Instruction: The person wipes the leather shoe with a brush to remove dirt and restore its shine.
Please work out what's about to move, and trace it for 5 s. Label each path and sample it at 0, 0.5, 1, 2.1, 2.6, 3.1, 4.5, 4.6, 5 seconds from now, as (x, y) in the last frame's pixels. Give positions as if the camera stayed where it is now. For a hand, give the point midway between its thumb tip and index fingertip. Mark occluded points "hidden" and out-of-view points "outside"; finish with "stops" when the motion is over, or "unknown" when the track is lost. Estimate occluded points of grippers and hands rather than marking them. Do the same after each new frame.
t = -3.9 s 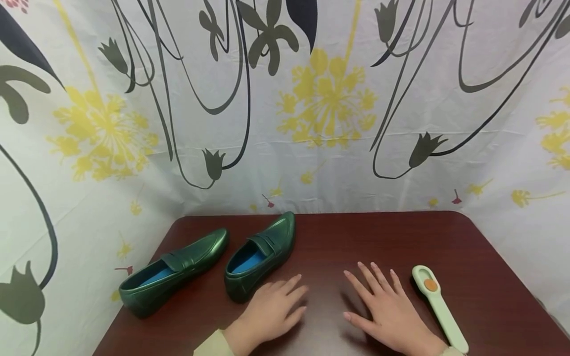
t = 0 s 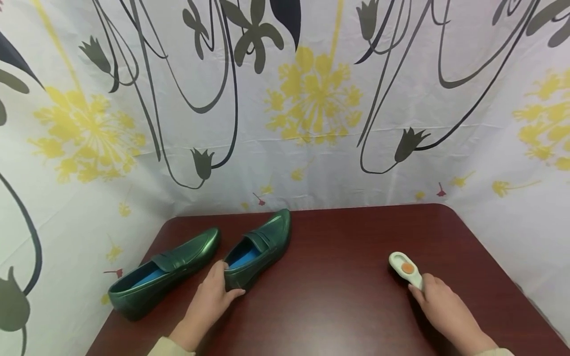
green leather loafer: (257, 251) (274, 252) (290, 254) (309, 250) (317, 246) (319, 242) (323, 242) (324, 242) (328, 244)
pale green shoe brush with orange button: (416, 279) (404, 277) (388, 280) (362, 271) (354, 270) (350, 269) (339, 269) (336, 269) (326, 267)
left hand: (242, 280) (256, 281) (269, 281) (283, 260) (290, 253) (290, 243) (295, 244) stops
right hand: (422, 288) (406, 281) (387, 278) (361, 267) (353, 267) (351, 267) (341, 267) (338, 267) (329, 266)

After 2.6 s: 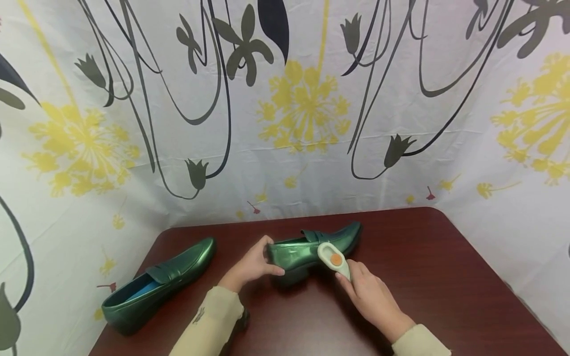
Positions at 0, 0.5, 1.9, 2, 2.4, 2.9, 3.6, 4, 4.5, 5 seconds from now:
green leather loafer: (311, 251) (314, 247) (317, 247) (318, 247) stops
pale green shoe brush with orange button: (343, 269) (340, 269) (330, 269) (327, 269) (317, 269) (304, 260) (288, 256) (291, 256) (301, 257) (312, 258)
left hand: (285, 259) (284, 249) (290, 250) stops
right hand: (347, 271) (344, 271) (335, 271) (332, 272) (323, 270) (309, 263) (295, 260) (299, 260) (309, 260) (320, 263)

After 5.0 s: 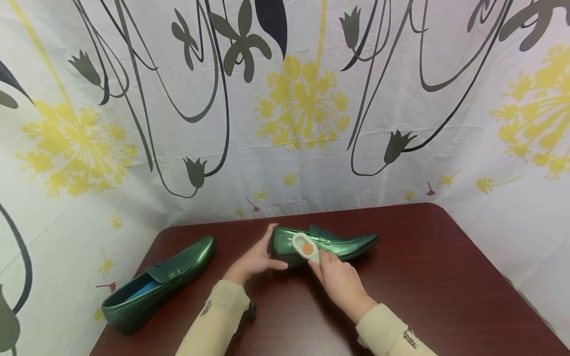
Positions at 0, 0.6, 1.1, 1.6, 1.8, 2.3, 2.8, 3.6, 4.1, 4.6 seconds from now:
pale green shoe brush with orange button: (313, 256) (325, 257) (333, 258) (344, 258) (349, 258) (362, 255) (376, 251) (388, 246) (386, 248) (383, 251)
right hand: (321, 260) (332, 261) (340, 265) (349, 262) (354, 261) (367, 259) (380, 257) (392, 250) (390, 252) (386, 254)

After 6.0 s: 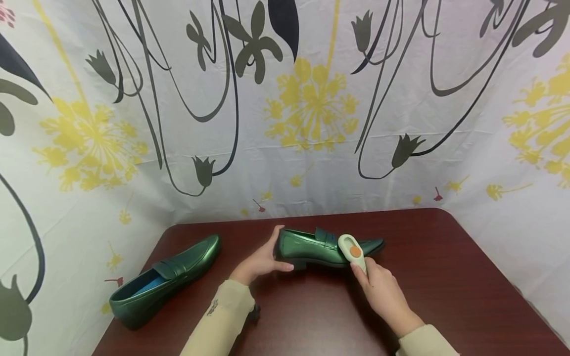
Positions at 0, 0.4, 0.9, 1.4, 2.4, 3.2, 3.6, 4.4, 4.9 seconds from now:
pale green shoe brush with orange button: (359, 262) (351, 263) (333, 259) (314, 254) (288, 254) (294, 262) (300, 265) (323, 268) (331, 268)
right hand: (362, 266) (353, 265) (336, 265) (319, 261) (296, 259) (302, 268) (309, 271) (330, 274) (339, 275)

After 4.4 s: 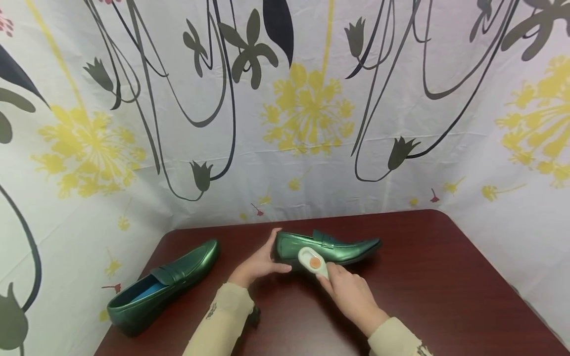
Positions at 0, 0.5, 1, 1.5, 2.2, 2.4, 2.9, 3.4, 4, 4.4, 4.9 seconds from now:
pale green shoe brush with orange button: (321, 270) (329, 270) (340, 271) (348, 268) (374, 258) (377, 255) (390, 250) (398, 246) (393, 250) (388, 251) (382, 253)
right hand: (328, 276) (337, 277) (345, 277) (352, 273) (377, 261) (380, 259) (392, 253) (399, 249) (393, 252) (389, 254) (383, 257)

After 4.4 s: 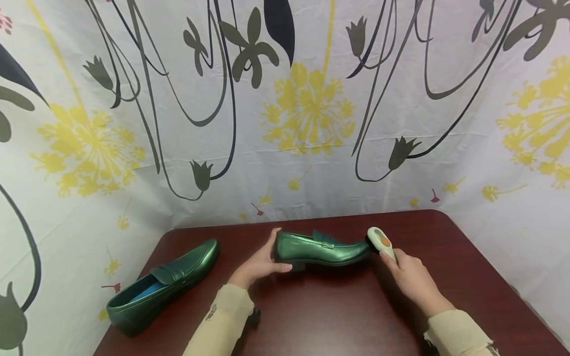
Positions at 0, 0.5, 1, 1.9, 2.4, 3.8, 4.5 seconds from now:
pale green shoe brush with orange button: (388, 251) (383, 253) (374, 254) (350, 255) (336, 251) (294, 249) (291, 259)
right hand: (390, 255) (384, 257) (377, 260) (354, 262) (341, 260) (301, 254) (301, 265)

